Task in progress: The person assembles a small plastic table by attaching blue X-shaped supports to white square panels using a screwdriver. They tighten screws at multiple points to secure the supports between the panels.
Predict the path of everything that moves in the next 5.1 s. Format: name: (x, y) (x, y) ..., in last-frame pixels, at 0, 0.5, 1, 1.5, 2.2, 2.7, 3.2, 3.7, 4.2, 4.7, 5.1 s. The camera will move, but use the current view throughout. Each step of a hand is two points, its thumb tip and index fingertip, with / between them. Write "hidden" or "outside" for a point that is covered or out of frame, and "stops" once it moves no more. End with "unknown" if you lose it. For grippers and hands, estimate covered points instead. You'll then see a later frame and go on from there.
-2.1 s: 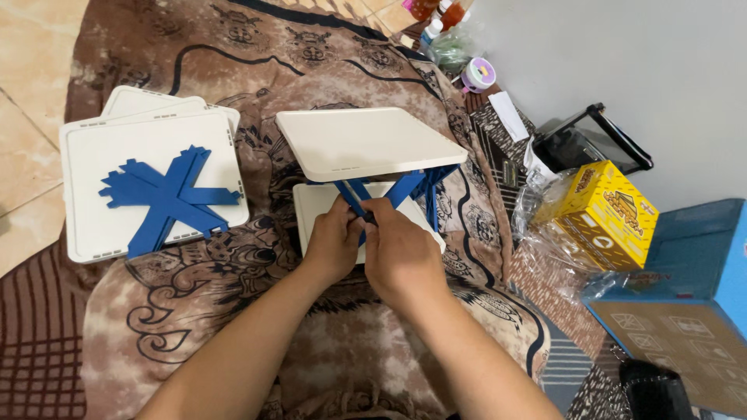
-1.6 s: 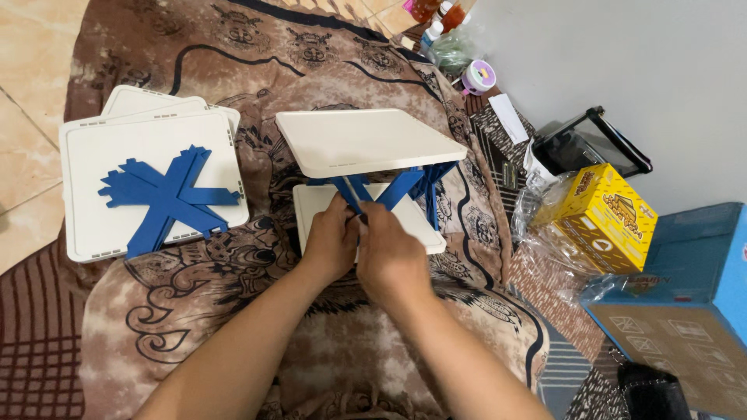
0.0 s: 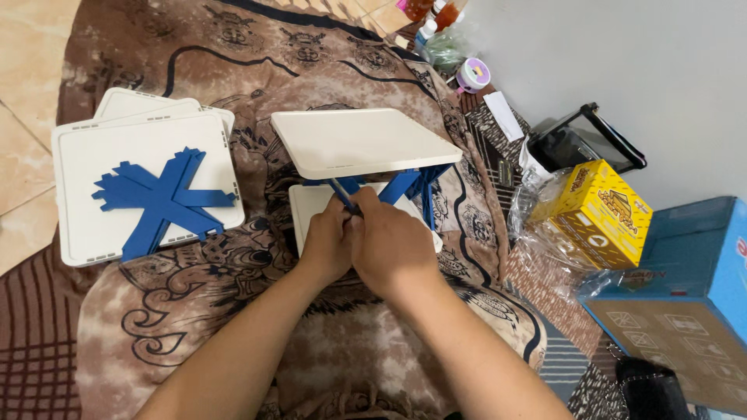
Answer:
white square panel: (364, 140) (363, 140) (368, 139) (365, 141) (363, 140) (362, 139) (361, 137) (362, 138) (364, 141) (346, 119) (336, 92)
black-handled screwdriver: (348, 203) (348, 208) (347, 209) (373, 208) (366, 206) (359, 208) (358, 206) (353, 209) (356, 204) (347, 207) (384, 213)
right hand: (358, 223)/(363, 211) (354, 227)/(359, 212) (352, 223)/(351, 201) (373, 217)/(373, 200) (370, 219)/(369, 205) (360, 221)/(364, 202) (358, 219)/(362, 197) (358, 221)/(358, 204) (363, 219)/(363, 201) (351, 222)/(353, 201) (385, 224)/(386, 204)

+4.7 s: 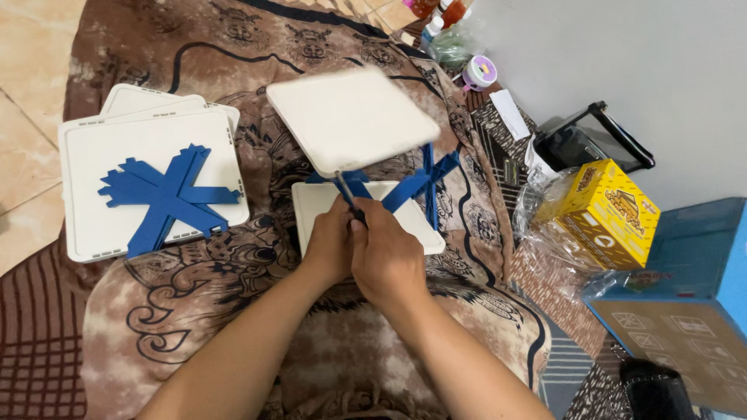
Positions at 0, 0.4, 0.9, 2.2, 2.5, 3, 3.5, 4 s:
white square panel: (353, 118) (343, 91) (343, 91) (358, 84) (341, 87) (284, 111) (264, 138) (179, 102)
white panel with blue X-shaped supports: (365, 219) (357, 220) (356, 221) (366, 231) (366, 235) (362, 236) (358, 242) (347, 240)
black-handled screwdriver: (354, 207) (390, 213) (423, 209) (398, 234) (399, 240) (401, 262) (403, 271) (424, 245)
left hand: (361, 223)/(360, 197) (359, 221)/(358, 196) (351, 224)/(362, 205) (353, 108)/(341, 91) (345, 98)/(331, 80) (275, 107)/(257, 104) (209, 144)/(179, 144) (117, 156)/(61, 125)
right hand: (357, 222)/(359, 200) (391, 224)/(392, 204) (419, 221)/(430, 203) (397, 241)/(401, 224) (398, 249)/(401, 231) (397, 270)/(404, 251) (401, 283)/(408, 262) (420, 253)/(428, 234)

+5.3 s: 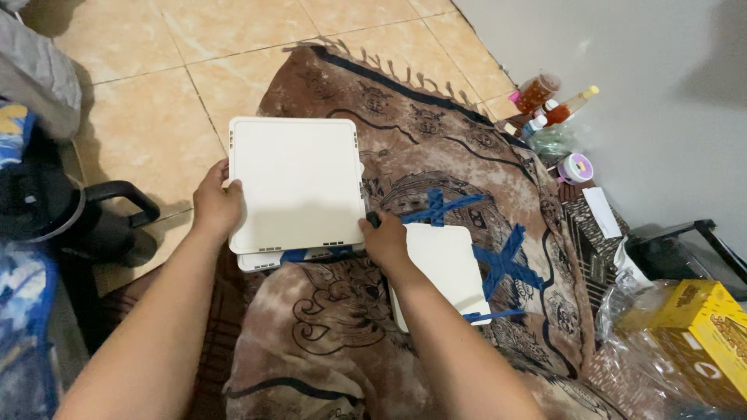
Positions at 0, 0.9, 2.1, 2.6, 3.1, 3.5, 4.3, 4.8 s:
white square panel: (295, 184) (308, 210) stops
white panel with blue X-shaped supports: (441, 276) (441, 276) (445, 259) (460, 273) stops
black-handled screwdriver: (371, 213) (377, 233) (566, 314) (531, 305) (525, 305) (522, 302) (519, 296) (516, 295)
left hand: (238, 179)/(228, 158) (257, 213)/(234, 190) (430, 287)/(428, 277) (447, 275)/(433, 264) stops
right hand: (359, 218)/(373, 215) (368, 233)/(379, 230) (559, 310)/(565, 296) (531, 318)/(537, 294) (531, 323)/(533, 303) (533, 318)/(533, 301) (530, 310)/(530, 298) (536, 312)/(530, 297)

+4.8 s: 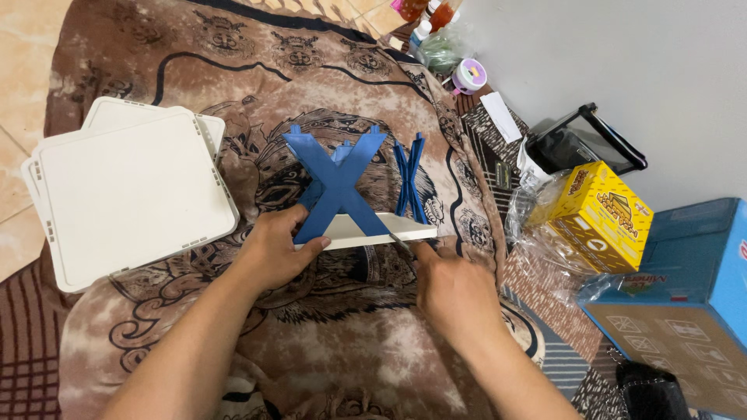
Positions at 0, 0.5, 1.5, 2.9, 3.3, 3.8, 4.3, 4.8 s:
left hand: (326, 242)/(309, 233) (326, 243)/(307, 234) (328, 242)/(308, 233) (328, 243)/(307, 235) (329, 240)/(308, 222) (346, 259)/(362, 244) (347, 257)/(356, 247) (340, 253)/(354, 248)
right hand: (427, 264)/(421, 247) (423, 267)/(418, 248) (423, 270)/(421, 258) (426, 270)/(419, 260) (417, 264)/(417, 258) (416, 282)/(416, 275) stops

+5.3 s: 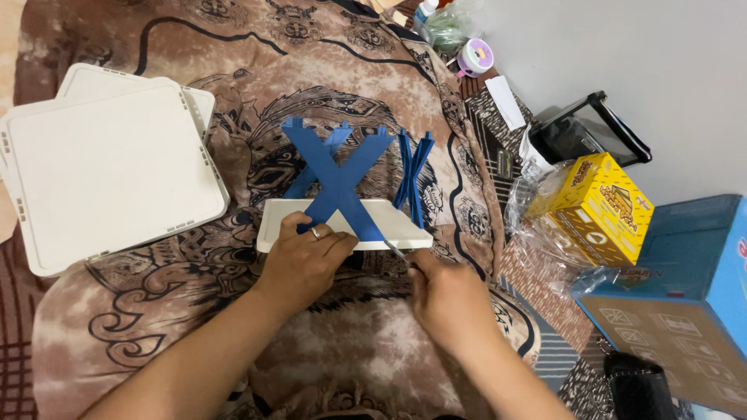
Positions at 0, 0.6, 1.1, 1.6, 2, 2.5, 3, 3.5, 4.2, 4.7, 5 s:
white panel with blue X-shaped supports: (343, 223) (341, 223) (356, 215) (350, 220) (350, 220) (347, 219) (348, 220) (349, 216) stops
black-handled screwdriver: (402, 257) (403, 257) (400, 237) (345, 251) (335, 249) (336, 247) (335, 248) (334, 244) (335, 249) (340, 243) (339, 239)
left hand: (333, 244)/(350, 239) (336, 245)/(352, 240) (313, 230)/(304, 202) (308, 248)/(287, 229) (309, 249)/(288, 230) (311, 251)/(289, 229) (311, 253)/(291, 230) (311, 246)/(288, 225) (297, 242)/(288, 225) (298, 235)/(286, 231) (299, 231)/(288, 231)
right hand: (413, 272)/(412, 267) (418, 277)/(411, 265) (415, 262)/(416, 252) (364, 275)/(359, 256) (355, 268)/(351, 256) (356, 263)/(348, 251) (353, 256)/(348, 249) (353, 261)/(349, 252) (351, 269)/(346, 255) (360, 262)/(353, 247) (356, 267)/(354, 249)

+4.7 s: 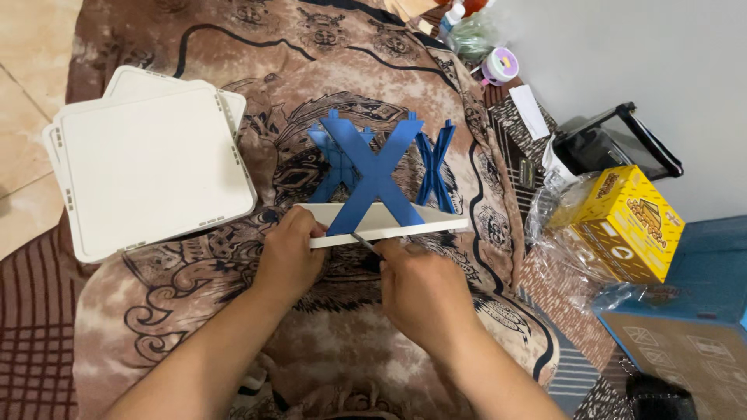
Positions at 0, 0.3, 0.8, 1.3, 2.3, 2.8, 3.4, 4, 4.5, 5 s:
white panel with blue X-shaped supports: (381, 220) (379, 218) (382, 217) (381, 212) (381, 207) (381, 205) (378, 202) (382, 203) stops
black-handled screwdriver: (368, 245) (366, 242) (367, 242) (364, 241) (363, 241) (360, 240) (357, 235) (355, 239) stops
right hand: (387, 264)/(380, 249) (382, 269)/(380, 252) (386, 265)/(384, 255) (382, 271)/(379, 254) (371, 269)/(370, 247) (372, 266)/(370, 251) (368, 258)/(369, 249) (364, 267)/(366, 248) (364, 266)/(366, 258) (371, 269)/(372, 257)

